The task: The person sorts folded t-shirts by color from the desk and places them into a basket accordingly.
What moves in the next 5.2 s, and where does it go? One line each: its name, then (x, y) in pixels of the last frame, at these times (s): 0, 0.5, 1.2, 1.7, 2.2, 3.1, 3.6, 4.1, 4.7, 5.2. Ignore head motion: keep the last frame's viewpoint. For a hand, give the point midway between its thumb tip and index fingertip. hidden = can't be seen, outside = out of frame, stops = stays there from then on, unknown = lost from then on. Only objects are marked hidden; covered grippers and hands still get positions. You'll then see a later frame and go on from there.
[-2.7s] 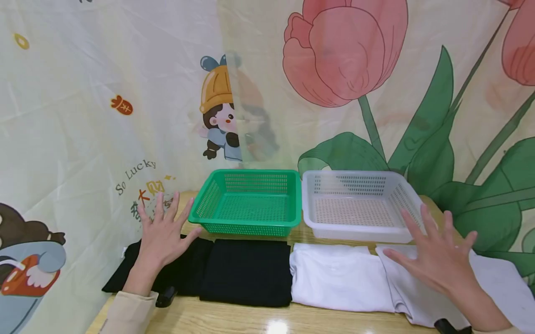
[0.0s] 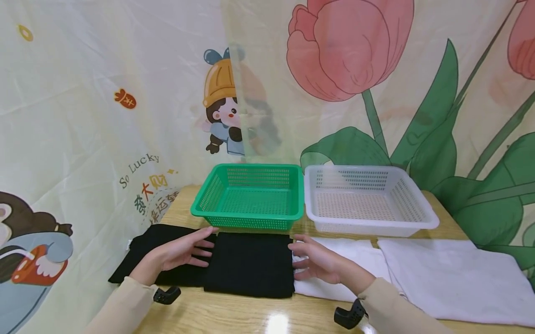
folded black t-shirt: (250, 264) (250, 264) (251, 264) (252, 264) (252, 264) (243, 246) (246, 205) (249, 189) (249, 192) (250, 194)
left hand: (212, 230) (219, 231) (222, 237) (225, 244) (226, 247) (210, 228) (213, 186) (220, 174) (225, 180) (228, 181)
right hand: (290, 243) (290, 244) (282, 245) (276, 247) (273, 248) (270, 230) (270, 192) (270, 179) (269, 184) (269, 185)

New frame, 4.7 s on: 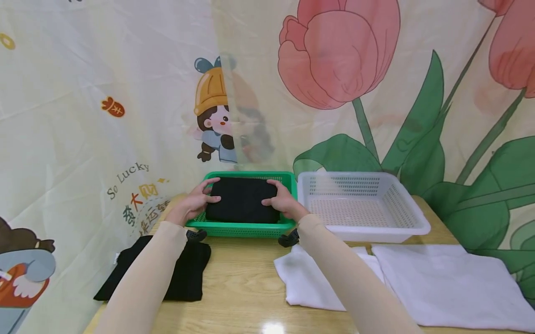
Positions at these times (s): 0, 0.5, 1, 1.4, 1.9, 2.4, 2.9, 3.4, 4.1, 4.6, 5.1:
folded black t-shirt: (160, 269) (160, 269) (160, 269) (160, 269) (160, 269) (160, 269) (160, 269) (160, 269) (161, 271) (184, 273) (196, 277)
left hand: (217, 188) (220, 189) (223, 193) (221, 196) (213, 184) (189, 197) (160, 222) (136, 241) (142, 252) (161, 255) (173, 260)
right hand: (262, 191) (263, 193) (263, 196) (263, 198) (267, 188) (275, 194) (268, 222) (250, 246) (240, 255) (233, 259) (229, 260)

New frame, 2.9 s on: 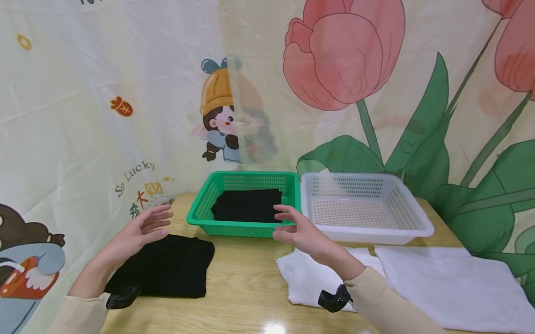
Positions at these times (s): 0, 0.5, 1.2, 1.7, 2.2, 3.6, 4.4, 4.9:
folded black t-shirt: (162, 266) (162, 266) (167, 266) (188, 268) (201, 272) (204, 262) (238, 208) (247, 193)
left hand: (166, 219) (142, 238) (147, 248) (166, 252) (178, 257) (178, 244) (210, 194) (223, 180)
right hand: (272, 221) (254, 244) (244, 253) (237, 257) (232, 258) (230, 249) (261, 195) (267, 184)

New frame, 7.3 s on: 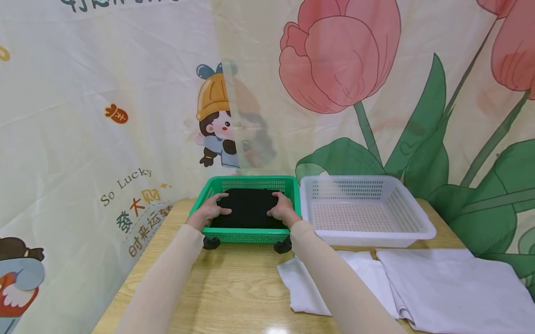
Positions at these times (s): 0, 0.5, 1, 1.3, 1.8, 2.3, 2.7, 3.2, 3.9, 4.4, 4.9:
left hand: (228, 202) (223, 201) (231, 196) (245, 221) (274, 254) (289, 261) (289, 263) (303, 267) (299, 274) (300, 272) (308, 267)
right hand: (268, 203) (267, 199) (306, 194) (354, 213) (388, 259) (384, 274) (381, 273) (370, 273) (355, 278) (356, 278) (370, 272)

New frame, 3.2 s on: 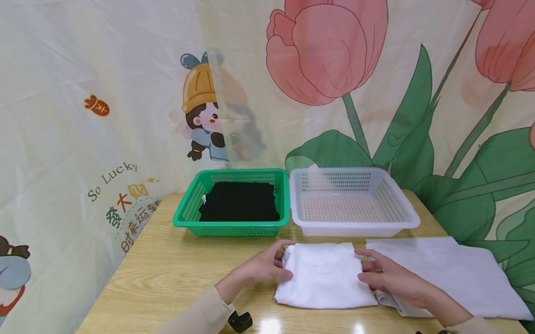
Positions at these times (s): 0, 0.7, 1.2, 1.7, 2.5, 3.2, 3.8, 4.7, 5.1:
small folded white t-shirt: (324, 276) (318, 276) (319, 275) (331, 270) (369, 238) (361, 197) (351, 195) (347, 201) (346, 203)
left hand: (291, 259) (288, 266) (289, 265) (296, 260) (327, 227) (327, 189) (323, 189) (321, 195) (321, 196)
right hand: (357, 263) (342, 269) (343, 269) (356, 263) (402, 227) (388, 189) (375, 189) (366, 194) (365, 197)

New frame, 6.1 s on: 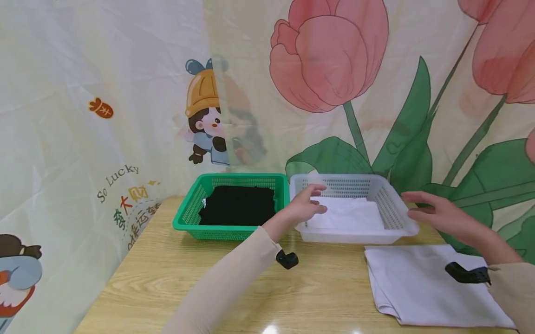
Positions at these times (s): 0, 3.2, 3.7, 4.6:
large folded white t-shirt: (438, 285) (414, 283) (411, 284) (411, 276)
left hand: (327, 198) (374, 278) (368, 276) (365, 267)
right hand: (404, 205) (439, 271) (440, 272) (445, 261)

